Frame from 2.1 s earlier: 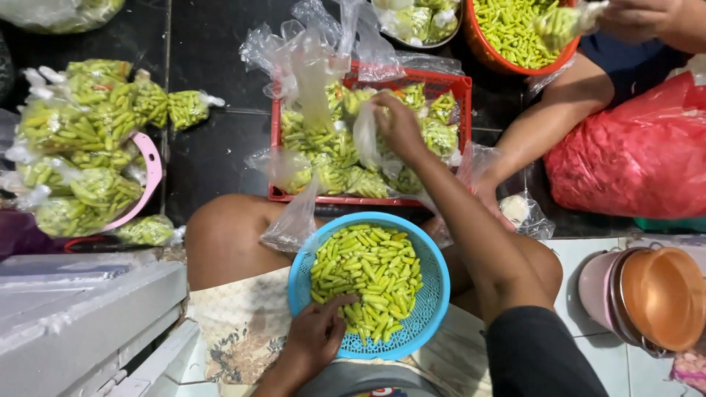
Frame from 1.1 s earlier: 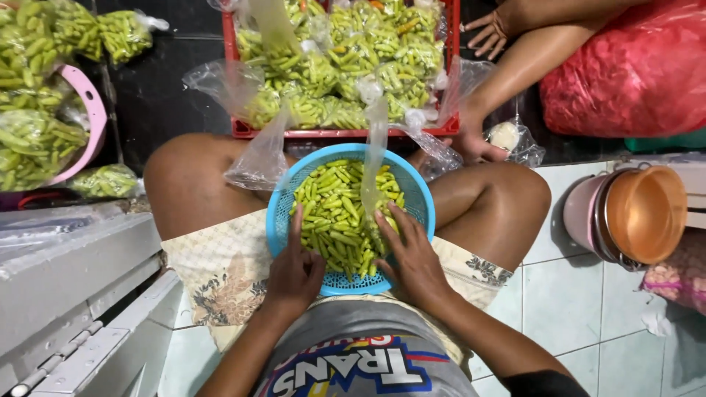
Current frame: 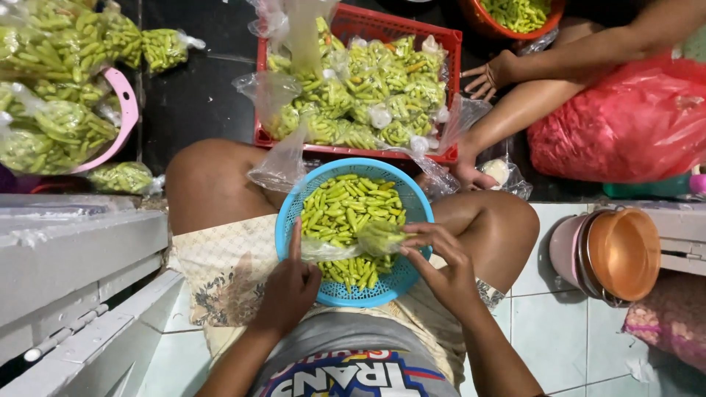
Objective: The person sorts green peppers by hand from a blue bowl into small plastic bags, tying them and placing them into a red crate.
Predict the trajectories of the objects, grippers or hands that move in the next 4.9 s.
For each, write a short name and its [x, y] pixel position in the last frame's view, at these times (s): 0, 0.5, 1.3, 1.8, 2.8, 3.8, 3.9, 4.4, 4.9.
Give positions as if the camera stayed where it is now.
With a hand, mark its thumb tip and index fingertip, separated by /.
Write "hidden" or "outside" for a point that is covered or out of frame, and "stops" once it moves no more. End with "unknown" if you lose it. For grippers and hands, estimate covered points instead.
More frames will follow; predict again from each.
clear plastic bag of green peppers: [370, 240] [409, 268] [460, 228] hidden hidden hidden hidden hidden hidden
clear plastic bag of green peppers: [307, 64] [307, 64] hidden hidden [284, 53] [373, 250] [358, 255] [378, 231] [366, 221]
left hand: [314, 270]/[295, 220] [312, 275]/[296, 225] [313, 276]/[293, 226] [313, 271]/[296, 223] [307, 263]/[295, 220] [312, 264]/[305, 223] [315, 265]/[306, 242] [313, 259]/[315, 225] [315, 259]/[315, 224]
right hand: [404, 255]/[403, 248] [466, 294]/[469, 280] [589, 267]/[588, 239] unknown

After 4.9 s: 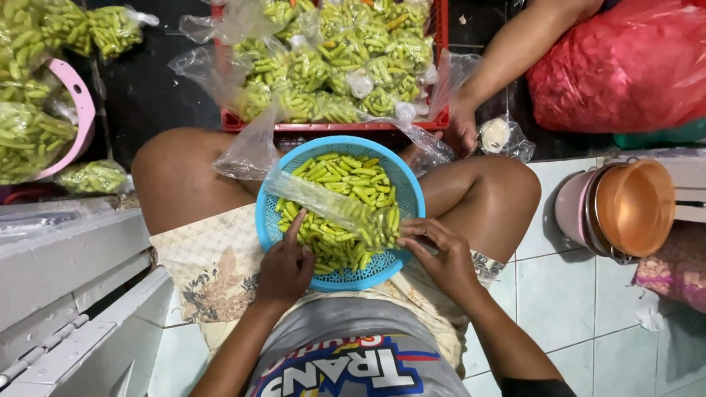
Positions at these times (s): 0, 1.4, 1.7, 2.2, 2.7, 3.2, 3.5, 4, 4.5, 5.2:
clear plastic bag of green peppers: [347, 213] [456, 180] [479, 69] outside hidden hidden hidden hidden hidden hidden
clear plastic bag of green peppers: [278, 114] [278, 114] [278, 114] [278, 114] [278, 114] [278, 114] [278, 114] [278, 114] [287, 110] [336, 266]
right hand: [398, 242]/[400, 230] [590, 185]/[615, 147] [570, 75]/[601, 35] outside outside [371, 11]/outside outside [347, 168]/[338, 159] [290, 101]/[290, 92] [364, 271]/[348, 270]

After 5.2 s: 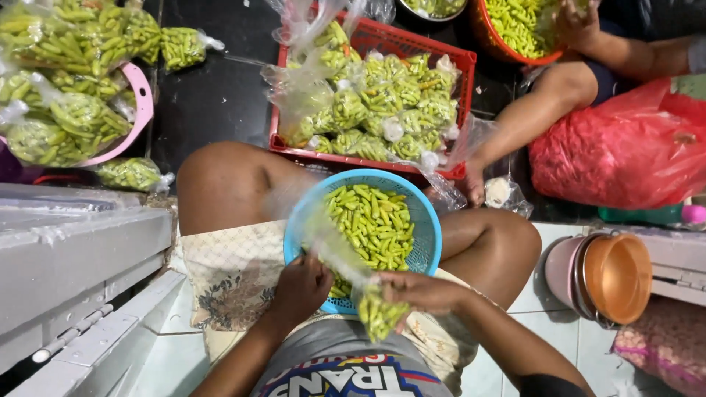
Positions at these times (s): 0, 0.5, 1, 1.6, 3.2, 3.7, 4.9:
clear plastic bag of green peppers: [359, 285] [399, 269] [400, 261] [433, 271] [506, 216] [539, 71] outside
left hand: [329, 272]/[323, 230] [333, 267]/[342, 230] [330, 265]/[332, 227] [332, 265]/[327, 226] [329, 269]/[325, 227] [331, 266]/[337, 227] [329, 277]/[334, 245]
right hand: [388, 290]/[368, 289] [433, 286]/[445, 243] [444, 252]/[443, 246] [483, 282]/[478, 272] [627, 234]/[626, 226] [607, 54]/[603, 27] [411, 17]/[405, 6]

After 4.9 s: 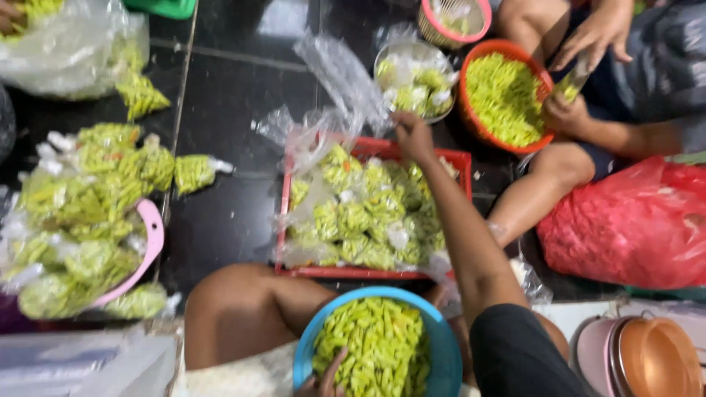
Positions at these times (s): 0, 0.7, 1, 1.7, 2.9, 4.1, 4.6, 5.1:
clear plastic bag of green peppers: [300, 226] [300, 236] [311, 241] [368, 382] [376, 365] outside outside [477, 308]
left hand: [337, 396]/[340, 359] [335, 396]/[342, 356] [333, 396]/[339, 358] [329, 383]/[321, 356] [330, 387]/[322, 352] [330, 394]/[330, 354] outside/[330, 355] outside/[324, 355]
right hand: [397, 126]/[390, 118] [302, 257]/[291, 228] [323, 254]/[314, 243] outside/[390, 369] [429, 384]/[429, 348] outside outside [589, 381]/[580, 350]

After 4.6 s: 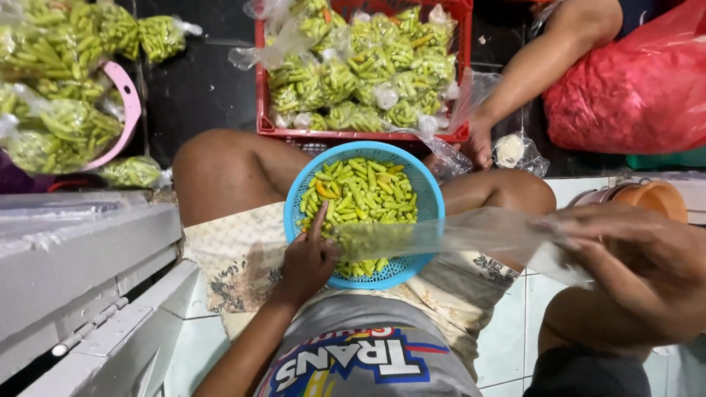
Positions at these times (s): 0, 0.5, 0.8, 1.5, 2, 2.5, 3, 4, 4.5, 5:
clear plastic bag of green peppers: [430, 237] [468, 128] [438, 194] outside outside hidden hidden hidden hidden hidden
clear bag of green peppers with an orange one: [316, 19] [316, 19] [316, 19] [316, 19] [316, 19] [316, 19] [313, 21] [410, 226] [416, 215] [430, 239]
right hand: [583, 251]/[570, 223] [581, 177]/[577, 146] [560, 182]/[556, 152] outside outside outside [321, 36]/outside [444, 253]/[443, 209] [456, 230]/[470, 200] [497, 254]/[506, 247]

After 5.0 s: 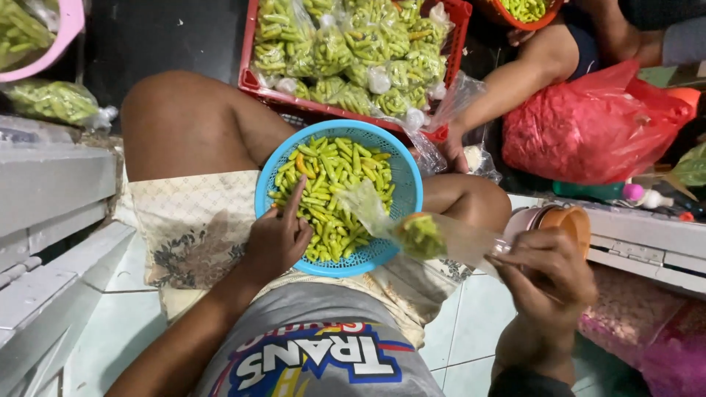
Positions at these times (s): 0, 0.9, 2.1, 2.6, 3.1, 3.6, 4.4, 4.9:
clear bag of green peppers with an orange one: [422, 236] [485, 190] hidden hidden hidden hidden hidden hidden
knotted clear bag of green peppers: [331, 49] [331, 49] [331, 49] [336, 65] [410, 93] [383, 218] [401, 223] [329, 235]
left hand: [303, 220]/[303, 176] [306, 224]/[306, 182] [305, 222]/[308, 180] [306, 226]/[309, 183] [309, 222]/[316, 185] [310, 219]/[316, 180] [313, 218]/[323, 180] [317, 216]/[319, 182]
right hand: [490, 260]/[502, 255] [602, 216]/[608, 235] outside [330, 60]/[330, 29] [418, 104]/[436, 77] [415, 236]/[397, 209] [440, 269]/[426, 255] [358, 266]/[371, 192]

